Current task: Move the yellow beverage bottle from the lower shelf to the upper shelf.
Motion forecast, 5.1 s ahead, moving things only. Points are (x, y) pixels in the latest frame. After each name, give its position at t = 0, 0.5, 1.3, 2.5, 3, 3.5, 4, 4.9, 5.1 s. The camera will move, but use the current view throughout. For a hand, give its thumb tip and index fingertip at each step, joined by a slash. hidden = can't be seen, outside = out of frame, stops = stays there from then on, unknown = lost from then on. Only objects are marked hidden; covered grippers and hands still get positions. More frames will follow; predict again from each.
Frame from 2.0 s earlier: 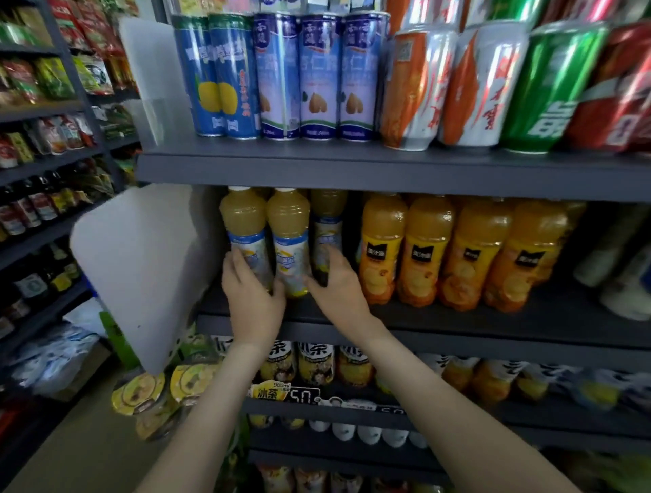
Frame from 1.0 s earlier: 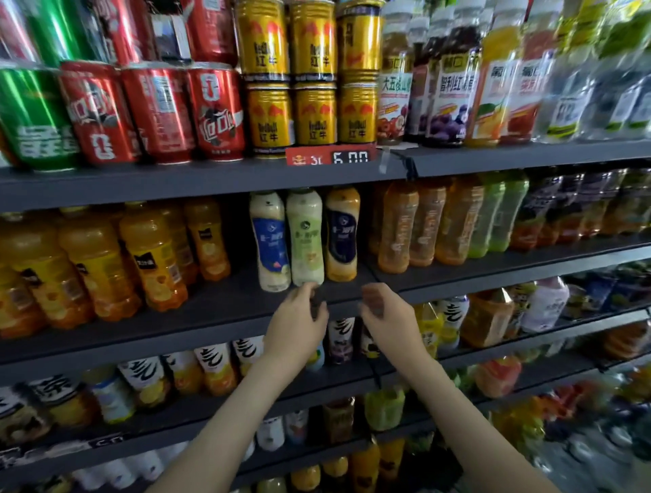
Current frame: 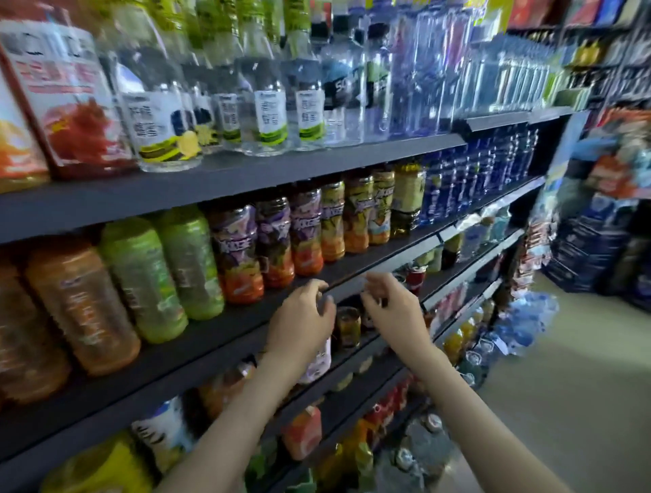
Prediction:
amber tea bottle with yellow label and cap: (408, 198) (408, 198) (413, 192) (518, 261) (552, 259) (565, 253) (502, 252) (492, 248) (491, 249)
left hand: (329, 291)/(327, 281) (393, 236)/(380, 220) (423, 216)/(394, 204) (526, 279)/(483, 257) (556, 269)/(515, 253) (572, 261)/(527, 248) (497, 275)/(478, 250) (442, 259)/(429, 252) (441, 257)/(427, 253)
right hand: (365, 293)/(365, 276) (417, 234)/(424, 216) (428, 213)/(414, 200) (518, 267)/(498, 263) (548, 260)/(537, 263) (557, 254)/(547, 257) (497, 272)/(488, 261) (485, 259)/(498, 246) (486, 260)/(494, 247)

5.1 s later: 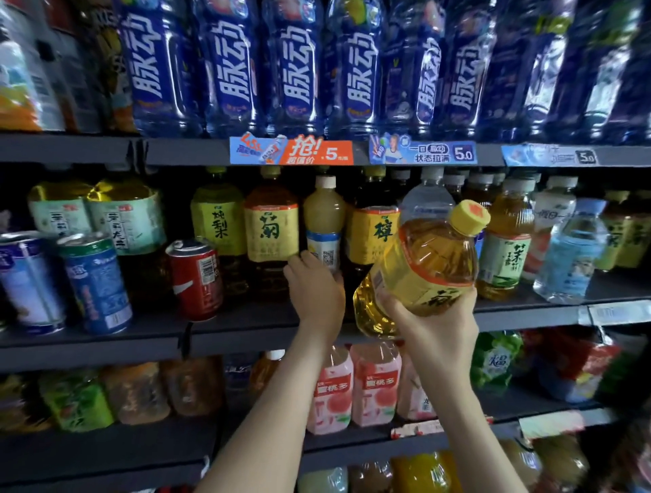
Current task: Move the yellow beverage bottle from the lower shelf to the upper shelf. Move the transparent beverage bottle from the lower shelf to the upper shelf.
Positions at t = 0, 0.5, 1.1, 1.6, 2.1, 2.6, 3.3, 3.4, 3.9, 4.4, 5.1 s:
amber tea bottle with yellow label and cap: (422, 270) (379, 275) (334, 256) (328, 249) (323, 254) stops
yellow drink bottle with white cap and blue label: (324, 230) (251, 277) (230, 273) (217, 300) outside hidden hidden hidden hidden hidden outside
left hand: (336, 270)/(302, 250) (283, 323)/(251, 299) (264, 319)/(238, 292) (242, 345)/(237, 326) outside unknown
right hand: (380, 292)/(442, 269) (344, 293)/(401, 268) (300, 261)/(352, 252) (281, 274)/(335, 248) outside unknown

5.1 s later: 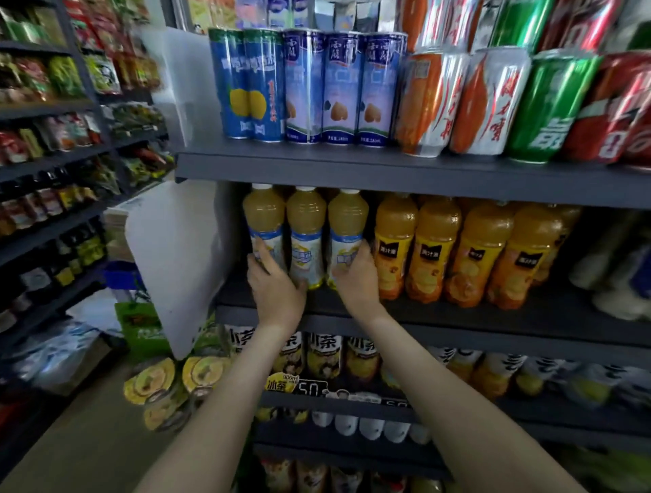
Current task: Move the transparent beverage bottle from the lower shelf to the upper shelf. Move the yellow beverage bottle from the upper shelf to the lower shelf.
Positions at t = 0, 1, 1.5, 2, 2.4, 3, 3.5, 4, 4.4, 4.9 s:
left hand: (303, 280)/(255, 242) outside outside outside outside outside outside outside outside outside
right hand: (336, 265)/(356, 241) outside outside outside outside outside outside outside outside outside

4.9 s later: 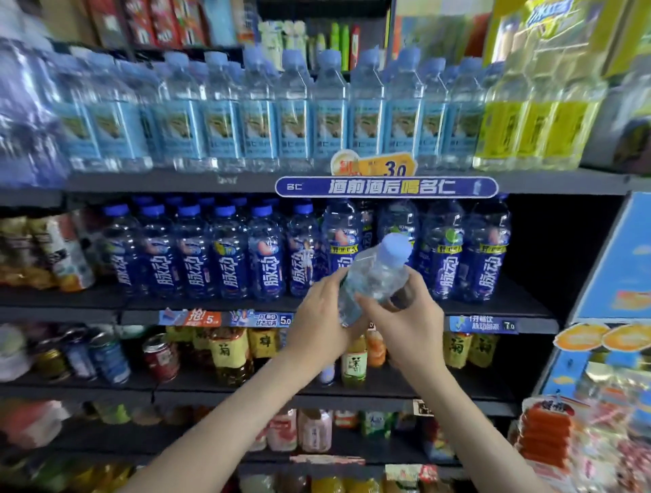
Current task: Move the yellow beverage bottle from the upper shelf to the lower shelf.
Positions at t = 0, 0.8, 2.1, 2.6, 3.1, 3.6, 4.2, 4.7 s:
clear water bottle with light blue label: (372, 280) (459, 110) (109, 112) (102, 112) (98, 123) (98, 123) hidden hidden
left hand: (371, 311)/(350, 263) (340, 150)/(350, 129) (84, 178)/(69, 139) (108, 170)/(93, 128) (77, 216)/(85, 192) outside outside outside
right hand: (360, 298)/(383, 267) (444, 99)/(470, 106) (100, 98)/(161, 94) (123, 150)/(141, 99) (120, 188)/(140, 161) (30, 343)/(45, 321) outside outside

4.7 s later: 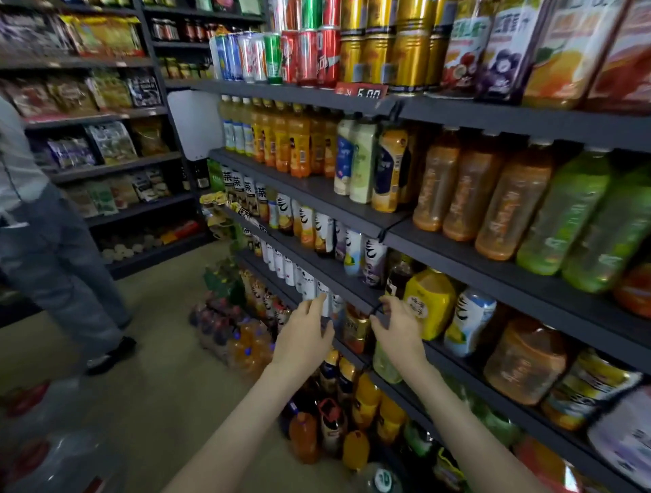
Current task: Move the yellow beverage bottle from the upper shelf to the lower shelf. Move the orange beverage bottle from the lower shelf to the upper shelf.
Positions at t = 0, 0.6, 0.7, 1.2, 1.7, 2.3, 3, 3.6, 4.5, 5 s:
yellow drink bottle with white cap and blue label: (275, 211) (275, 211) (275, 211) (275, 211) (281, 207) (261, 217) (248, 142) (263, 149) (272, 137) (269, 140)
orange juice bottle with yellow cap: (258, 131) (258, 131) (258, 131) (258, 131) (258, 131) (258, 131) (258, 131) (263, 129) (216, 130) (248, 144)
left hand: (331, 316)/(322, 287) (254, 233)/(255, 219) (247, 226)/(251, 214) (236, 217)/(240, 207) (242, 219)/(246, 210) (238, 209)/(245, 199) (229, 147)/(231, 135) (264, 145)/(260, 131) (214, 142)/(211, 133) (232, 158)/(239, 144)
right hand: (373, 315)/(380, 298) (277, 240)/(290, 235) (269, 235)/(284, 233) (253, 217)/(271, 212) (270, 211)/(284, 212) (246, 217)/(260, 219) (227, 146)/(243, 144) (248, 154)/(260, 148) (255, 141)/(270, 137) (221, 148)/(235, 140)

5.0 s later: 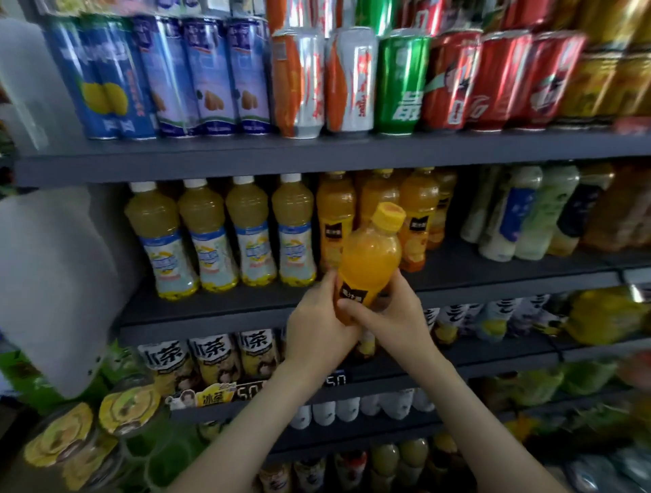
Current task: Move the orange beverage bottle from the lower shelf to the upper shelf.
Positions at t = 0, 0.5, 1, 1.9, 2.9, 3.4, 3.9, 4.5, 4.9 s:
orange juice bottle with yellow cap: (368, 262) (478, 232) (435, 219) stops
orange soda bottle with white label and black cap: (424, 327) (424, 327) (424, 327) (424, 327) (424, 327) (424, 319) (446, 328) (458, 342) (424, 329)
left hand: (364, 308)/(346, 271) (441, 252)/(439, 206) (413, 258)/(420, 209) (368, 375)/(361, 332) (348, 370)/(333, 346) (379, 350)/(350, 337) (397, 360)/(381, 342) (437, 369)/(422, 342) (379, 357)/(364, 340)
right hand: (337, 304)/(357, 268) (468, 247)/(491, 221) (444, 226)/(445, 205) (420, 338)/(422, 317) (369, 360)/(374, 343) (408, 337)/(437, 321) (419, 342)/(440, 327) (425, 360)/(445, 341) (409, 340)/(429, 322)

